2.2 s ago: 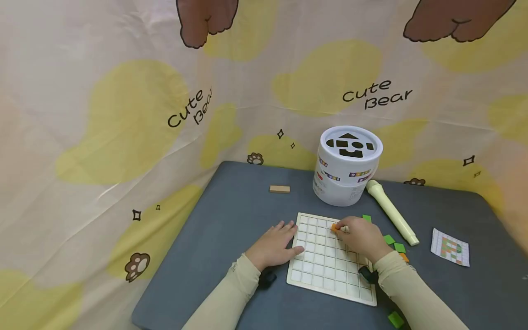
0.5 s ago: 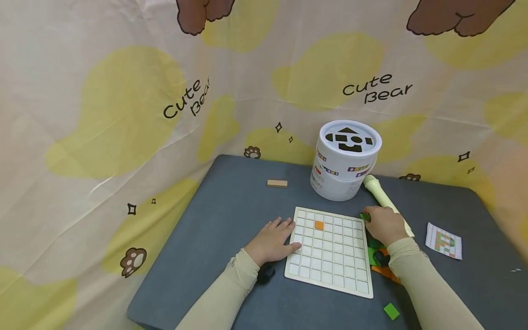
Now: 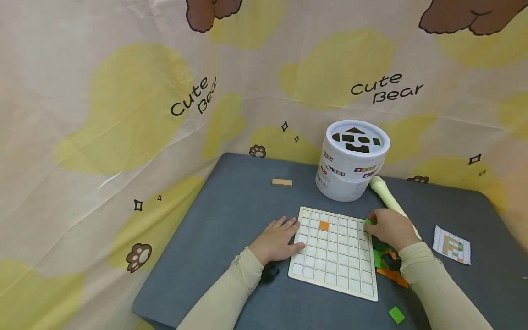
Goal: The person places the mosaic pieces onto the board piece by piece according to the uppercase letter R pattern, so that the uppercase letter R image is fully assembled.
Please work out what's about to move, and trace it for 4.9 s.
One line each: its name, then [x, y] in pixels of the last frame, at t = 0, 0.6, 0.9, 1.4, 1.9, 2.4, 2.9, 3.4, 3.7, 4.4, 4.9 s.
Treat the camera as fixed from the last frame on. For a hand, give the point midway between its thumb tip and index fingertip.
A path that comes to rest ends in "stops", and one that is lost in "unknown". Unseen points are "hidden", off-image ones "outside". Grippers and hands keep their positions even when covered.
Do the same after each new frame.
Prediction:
light green square tile: [369, 222] [332, 227] stops
orange square tile: [405, 254] [405, 254] [404, 253] [402, 252] [370, 240] [343, 228] stops
dark green quarter-circle tile: hidden hidden hidden [380, 245] [380, 245] [379, 244] [379, 243] [379, 242] [371, 232] [354, 232] [353, 231]
right hand: [358, 227] [329, 231] [346, 220] [396, 243] unknown

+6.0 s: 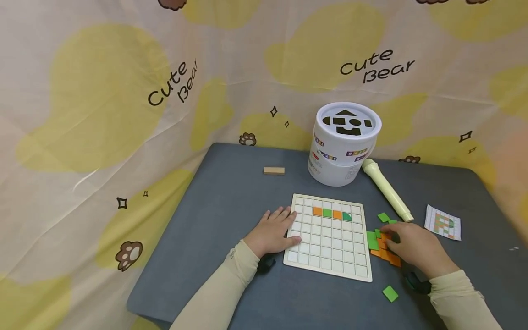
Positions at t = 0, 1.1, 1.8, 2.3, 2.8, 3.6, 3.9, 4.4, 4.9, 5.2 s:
light green square tile: [392, 223] [357, 212] [313, 219] stops
light green square tile: [384, 217] [384, 217] [384, 217] [384, 217] [384, 217] [400, 233] [399, 232] [397, 231] [394, 229] [351, 228]
right hand: [380, 239] [346, 219] [312, 227] [322, 226] [398, 235] [390, 230] [391, 230] [393, 233] [391, 233] [354, 231]

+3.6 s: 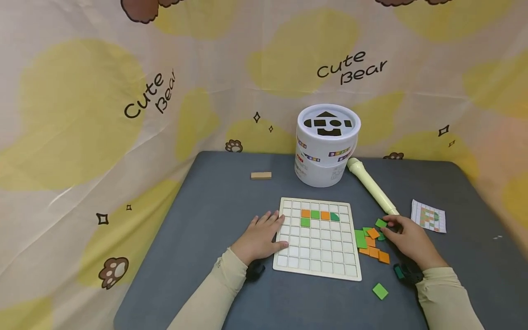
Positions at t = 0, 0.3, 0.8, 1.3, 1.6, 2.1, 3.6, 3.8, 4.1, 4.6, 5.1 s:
light green square tile: [381, 224] [381, 224] [381, 224] [379, 223] [337, 225] stops
right hand: [380, 226] [380, 227] [382, 230] [380, 229] [343, 230] [335, 233] [370, 234] [375, 231] [377, 232] stops

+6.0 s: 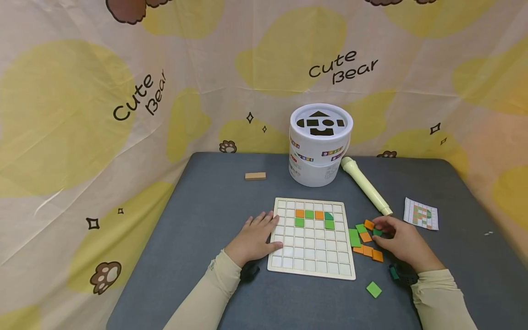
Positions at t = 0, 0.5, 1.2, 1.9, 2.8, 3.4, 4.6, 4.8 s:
dark green quarter-circle tile: [378, 233] [375, 232] [333, 238] [330, 232] stops
light green square tile: [361, 228] [361, 228] hidden hidden [361, 226] [367, 224] [365, 223] [332, 233]
right hand: [369, 232] [365, 233] [326, 243] [327, 243] [360, 228] [363, 228] [362, 229] [332, 235]

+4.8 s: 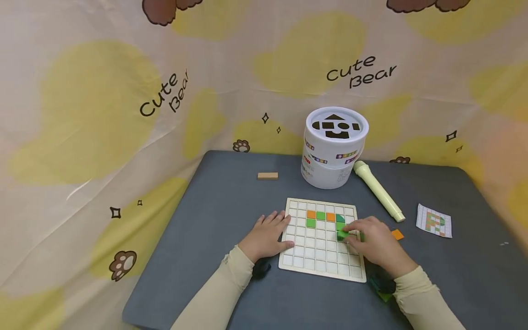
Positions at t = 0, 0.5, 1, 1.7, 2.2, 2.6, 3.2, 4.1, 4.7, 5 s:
light green square tile: [342, 235] [320, 233] stops
orange square tile: hidden [392, 245] [392, 245] [392, 245] [392, 243] [392, 243] [392, 242] [333, 236] stops
right hand: [343, 236] [318, 241] [370, 226] [385, 245] [389, 242] [386, 245] [390, 246] [331, 241] [382, 233] [397, 238]

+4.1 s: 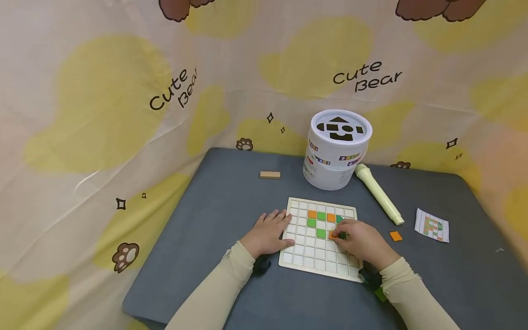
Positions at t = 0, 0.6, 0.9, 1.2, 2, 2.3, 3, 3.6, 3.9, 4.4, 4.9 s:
orange square tile: [396, 236] [400, 237] [401, 237] [393, 237] [325, 226] [326, 227] [308, 234] stops
light green square tile: [365, 246] [365, 246] [365, 246] [365, 246] [365, 246] [365, 246] [365, 246] [365, 246] [365, 246] [356, 240] [309, 240]
right hand: [331, 240] [381, 234] [395, 239] [388, 239] [321, 231] [320, 233] [304, 241] [376, 267] [368, 259] [347, 245] [305, 240]

